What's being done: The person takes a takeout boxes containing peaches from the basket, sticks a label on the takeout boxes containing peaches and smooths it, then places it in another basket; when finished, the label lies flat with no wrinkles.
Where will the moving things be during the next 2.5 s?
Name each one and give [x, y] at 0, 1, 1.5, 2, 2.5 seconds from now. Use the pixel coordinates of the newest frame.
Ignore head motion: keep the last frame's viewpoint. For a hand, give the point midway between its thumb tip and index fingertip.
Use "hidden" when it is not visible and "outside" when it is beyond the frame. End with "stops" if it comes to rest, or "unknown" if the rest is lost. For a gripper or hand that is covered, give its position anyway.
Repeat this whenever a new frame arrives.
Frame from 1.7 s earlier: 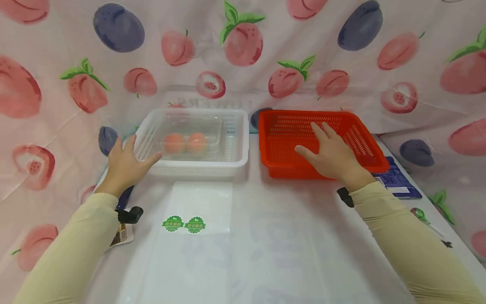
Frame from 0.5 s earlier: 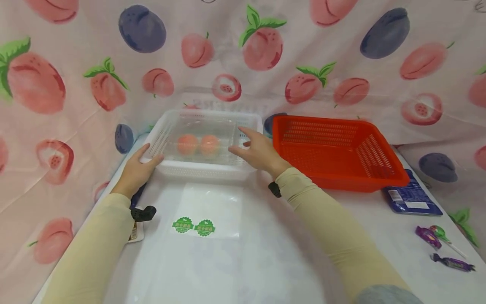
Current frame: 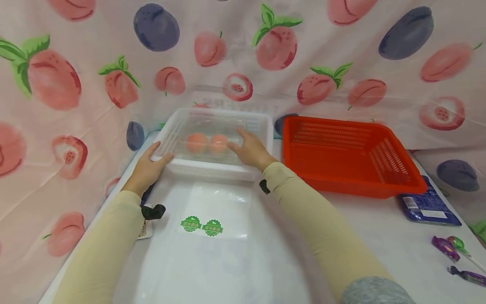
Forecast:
clear plastic takeout box of peaches: [213, 138] [212, 139] [215, 136] [223, 123] [240, 117]
right hand: [233, 136] [234, 137] [235, 134] [246, 124] [271, 120]

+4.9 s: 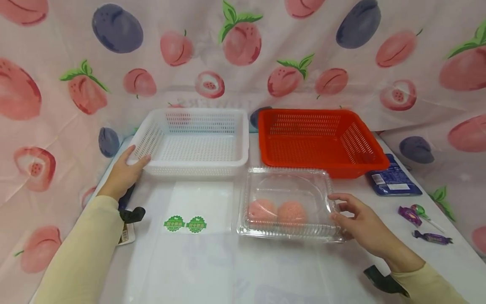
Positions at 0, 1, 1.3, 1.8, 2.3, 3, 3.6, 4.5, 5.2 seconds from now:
round green label sticker: [196, 225] [196, 225] [196, 225] [196, 225] [196, 225] [196, 225] [192, 219] [209, 216] [289, 186]
left hand: [143, 149] [142, 146] [152, 159] [167, 202] [170, 214] [171, 212] [178, 212] [182, 209] [183, 212]
right hand: [329, 204] [332, 201] [335, 200] [299, 205] [211, 237] [204, 237] [201, 222] [210, 215] [289, 185]

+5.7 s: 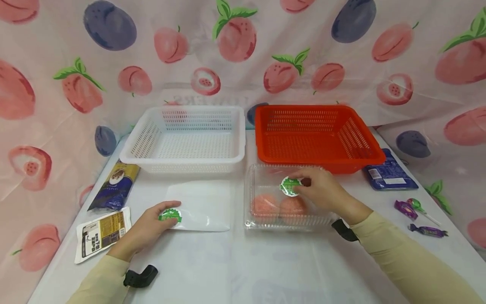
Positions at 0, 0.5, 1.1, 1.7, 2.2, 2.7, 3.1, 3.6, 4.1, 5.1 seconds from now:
clear plastic takeout box of peaches: [290, 197] [290, 197] [290, 197] [290, 197] [290, 197] [290, 197] [290, 197] [290, 197] [291, 197] [311, 185]
round green label sticker: [290, 186] [288, 186] [289, 186] [287, 187] [290, 188] [289, 185] [289, 186] [289, 186] [289, 186] [309, 172]
left hand: [182, 210] [184, 211] [183, 212] [183, 204] [206, 202] [228, 199] [242, 194] [252, 193] [254, 194] [266, 182]
right hand: [292, 184] [291, 184] [291, 183] [288, 185] [282, 192] [288, 193] [316, 188] [326, 191] [326, 192] [357, 182]

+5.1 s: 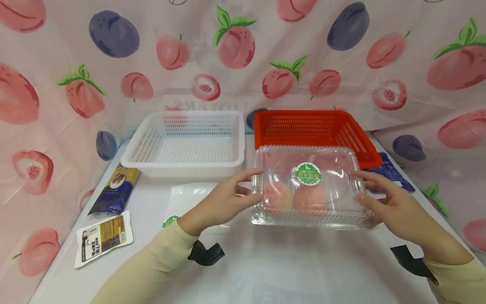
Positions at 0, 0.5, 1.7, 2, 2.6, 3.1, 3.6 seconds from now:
clear plastic takeout box of peaches: [310, 187] [321, 158] [332, 128] [327, 131] [321, 137] [315, 138] [313, 138]
round green label sticker: [308, 174] [320, 147] [332, 117] [325, 121] [318, 128] [312, 129] [311, 129]
left hand: [265, 184] [279, 157] [268, 156] stops
right hand: [354, 184] [366, 156] [368, 122] [360, 123] [350, 129] [344, 131] [340, 136]

